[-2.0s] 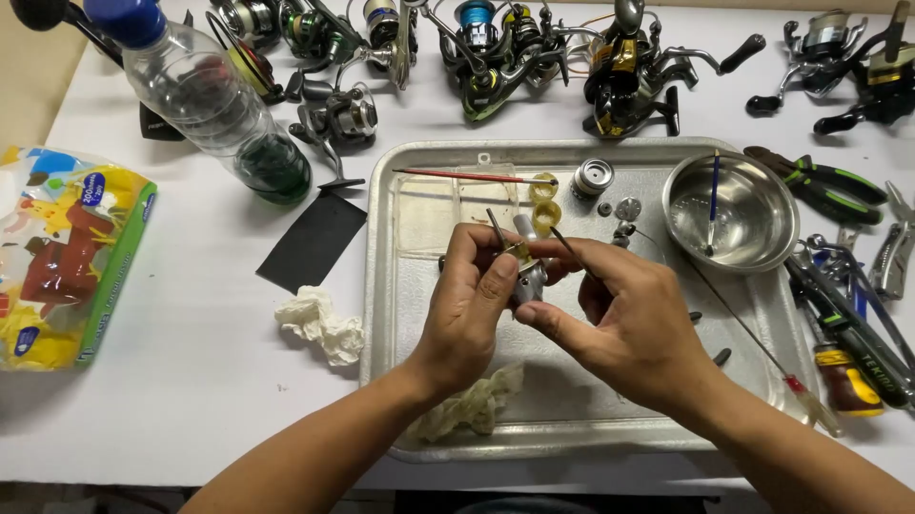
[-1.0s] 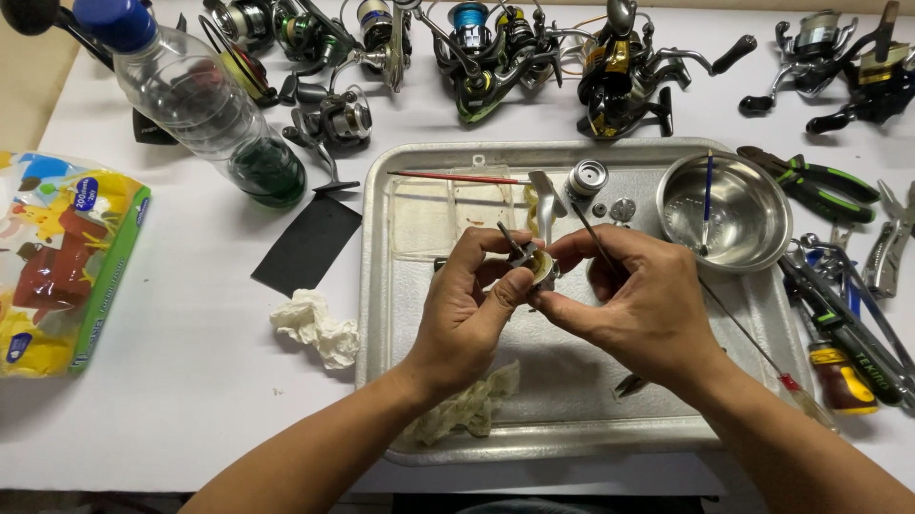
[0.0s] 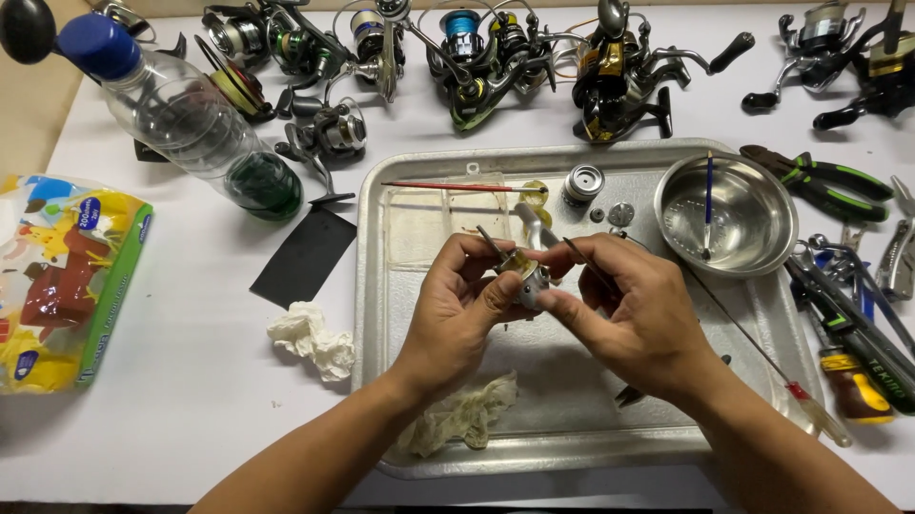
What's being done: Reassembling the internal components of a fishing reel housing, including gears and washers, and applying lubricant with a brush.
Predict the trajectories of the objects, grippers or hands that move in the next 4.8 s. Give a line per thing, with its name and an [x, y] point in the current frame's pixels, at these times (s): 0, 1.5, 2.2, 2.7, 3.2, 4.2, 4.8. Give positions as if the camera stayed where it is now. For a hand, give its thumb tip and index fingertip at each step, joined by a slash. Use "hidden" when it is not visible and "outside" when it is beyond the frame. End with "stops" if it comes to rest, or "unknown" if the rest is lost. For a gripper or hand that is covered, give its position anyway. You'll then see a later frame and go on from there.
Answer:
silver fishing reel body with gears and shaft: [525, 273] [540, 295] [543, 295] [545, 294] stops
small gray reel side cover: [533, 288] [555, 308] [560, 308] [557, 310] [564, 311] stops
small screwdriver with translucent red handle: [602, 277] [623, 304] [621, 305] [627, 298] [639, 303] [652, 297] [659, 295]
left hand: [515, 277]/[511, 256] [547, 326]/[529, 277] [552, 324]/[542, 275] [545, 315]/[541, 268] [555, 322]/[556, 271] [563, 333]/[558, 273] [555, 327]/[550, 264]
right hand: [539, 297]/[536, 261] [554, 330]/[553, 291] [554, 330]/[566, 294] [551, 335]/[570, 298] [555, 331]/[572, 295] [562, 327]/[567, 289] [567, 317]/[569, 282]

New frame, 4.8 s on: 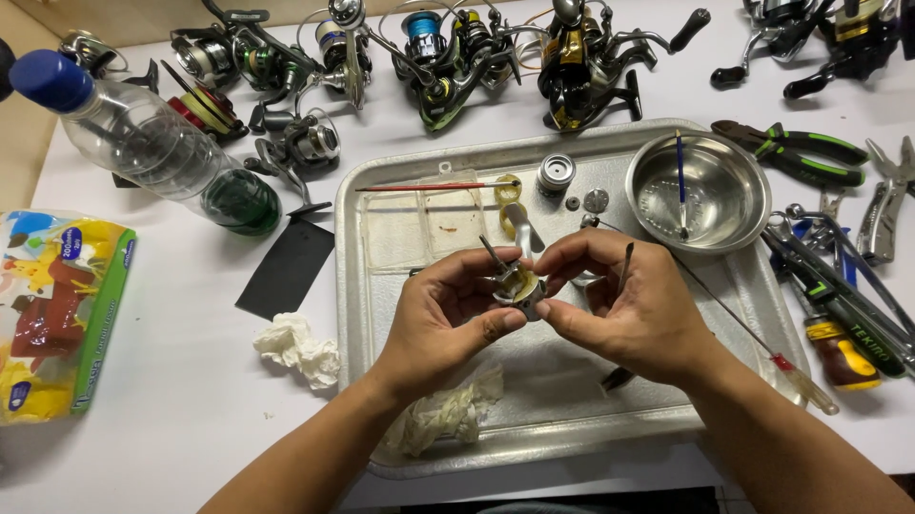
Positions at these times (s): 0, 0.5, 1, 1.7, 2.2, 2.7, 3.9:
silver fishing reel body with gears and shaft: [519, 286] [518, 287] [520, 288] [518, 291] [482, 267] [463, 248] [398, 223]
small gray reel side cover: [533, 304] [530, 313] [532, 316] [545, 305] [553, 294] [548, 301] [511, 288]
small screwdriver with translucent red handle: [623, 278] [613, 303] [600, 331] [607, 323] hidden hidden [512, 251]
left hand: [524, 318]/[517, 257] [520, 320]/[526, 260] [519, 315]/[528, 262] [515, 311]/[525, 263] [463, 270]/[475, 227] [437, 252]/[446, 204] [377, 240]/[364, 197]
right hand: [536, 308]/[536, 273] [538, 299]/[537, 285] [548, 282]/[540, 288] [559, 272]/[550, 280] [566, 270]/[556, 266] [549, 288]/[545, 274] [510, 262]/[509, 257]

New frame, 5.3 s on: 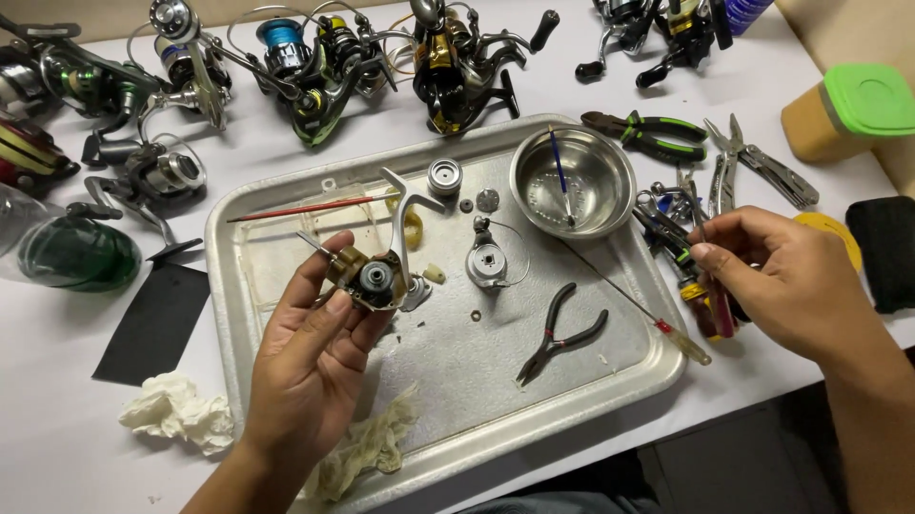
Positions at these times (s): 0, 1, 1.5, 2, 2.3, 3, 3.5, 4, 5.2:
silver fishing reel body with gears and shaft: [376, 277] [446, 321] [457, 337] [461, 337] [455, 332] [452, 335] stops
small screwdriver with translucent red handle: [712, 281] [551, 339] [537, 288] [537, 288] [537, 288] [537, 288] hidden hidden hidden
left hand: [344, 298]/[346, 241] [420, 336]/[430, 287] [421, 336]/[443, 294] [430, 329]/[451, 306] [438, 338]/[446, 311] [432, 343]/[430, 318] [433, 367]/[416, 330] [427, 349]/[412, 329] [439, 360]/[414, 334]
right hand: [699, 250]/[698, 243] [556, 345]/[558, 318] [502, 266]/[479, 242] [505, 276]/[470, 248] [498, 278]/[469, 244] [489, 297]/[482, 263] [449, 342]/[446, 318] [444, 332]/[443, 326] [454, 326]/[452, 324]

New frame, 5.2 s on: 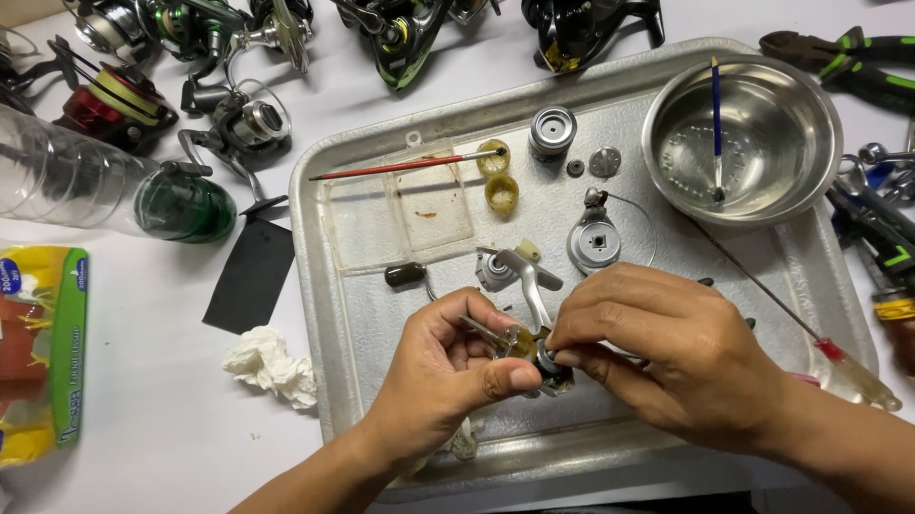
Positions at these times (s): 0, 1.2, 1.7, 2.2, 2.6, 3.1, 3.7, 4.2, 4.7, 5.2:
silver fishing reel body with gears and shaft: [543, 357] [544, 357] [542, 359] [542, 359] [548, 358] [547, 352] [555, 340] [553, 329] [557, 342] [557, 347]
left hand: [532, 377]/[504, 336] [534, 377]/[501, 338] [529, 365]/[502, 336] [533, 373]/[501, 338] [531, 366]/[517, 331] [527, 354]/[542, 308] [532, 355]/[538, 304] [536, 364]/[534, 306] [545, 384]/[544, 334] [542, 379]/[547, 331]
right hand: [558, 353]/[555, 346] [558, 353]/[558, 348] [565, 355]/[556, 349] [558, 357]/[560, 352] [570, 356]/[563, 347] [581, 358]/[562, 343] [602, 354]/[570, 332] [552, 349]/[573, 307] [559, 352]/[576, 319] [567, 352]/[577, 327]

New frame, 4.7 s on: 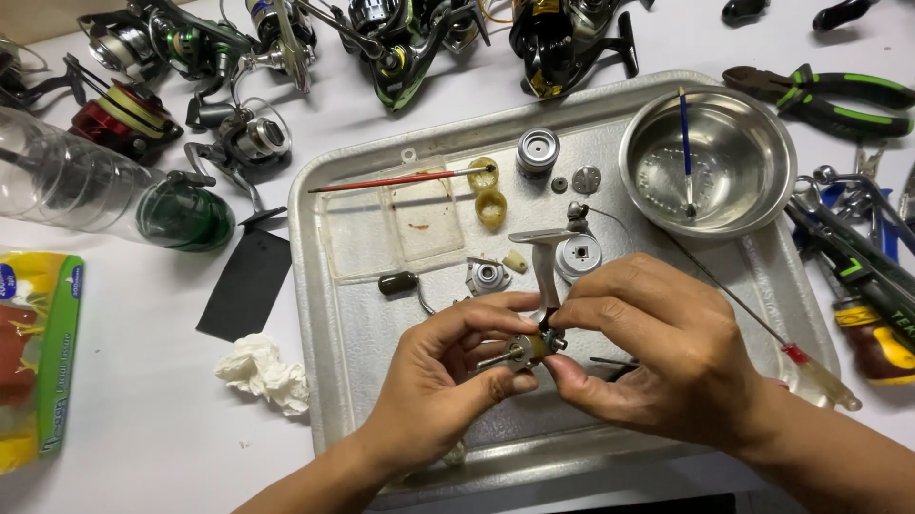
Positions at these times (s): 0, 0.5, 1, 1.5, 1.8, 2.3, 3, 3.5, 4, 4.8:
silver fishing reel body with gears and shaft: [542, 340] [542, 345] [539, 355] [530, 357] [533, 364] [534, 365] [526, 332] [533, 336] [541, 368] [527, 359]
left hand: [531, 381]/[530, 333] [528, 377]/[533, 331] [547, 396]/[542, 328] [537, 406]/[526, 314] [539, 411]/[530, 335] [541, 411]/[531, 341] [495, 339]/[506, 311] [506, 344]/[508, 325] [531, 401]/[531, 332] [534, 387]/[534, 346]
right hand: [544, 348]/[559, 318] [551, 350]/[560, 326] [550, 357]/[564, 339] [540, 376]/[551, 352] [546, 376]/[557, 354] [546, 383]/[558, 352] [550, 363]/[562, 327] [567, 354]/[561, 322] [575, 376]/[574, 358] [576, 364]/[586, 352]

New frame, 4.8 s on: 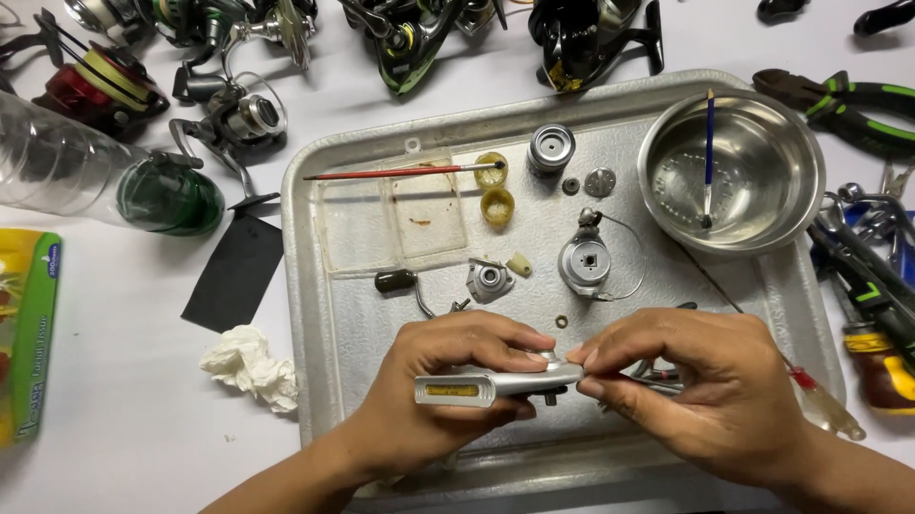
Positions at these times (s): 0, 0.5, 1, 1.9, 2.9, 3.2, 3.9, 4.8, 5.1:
silver fishing reel body with gears and shaft: [532, 380] [535, 372] [540, 360] [541, 355] [563, 342] [537, 336] [485, 314] stops
blue-handled brush: [709, 157] [709, 157] [709, 157] [709, 157] [709, 157] [709, 157] [709, 157] [791, 94] [741, 121]
left hand: [539, 411]/[542, 370] [546, 417]/[542, 353] [531, 388]/[536, 311] [520, 379]/[501, 353] [477, 409]/[516, 312] [519, 370]/[505, 328] [458, 316]/[463, 277] [463, 307]/[472, 274] [462, 306]/[471, 273]
right hand: [583, 388]/[595, 376] [585, 370]/[591, 355] [579, 362]/[579, 348] [587, 360]/[574, 346] [593, 343]/[600, 332] [570, 352]/[577, 343] [805, 189]/[849, 149] [761, 99]/[791, 72] [735, 131]/[748, 110]

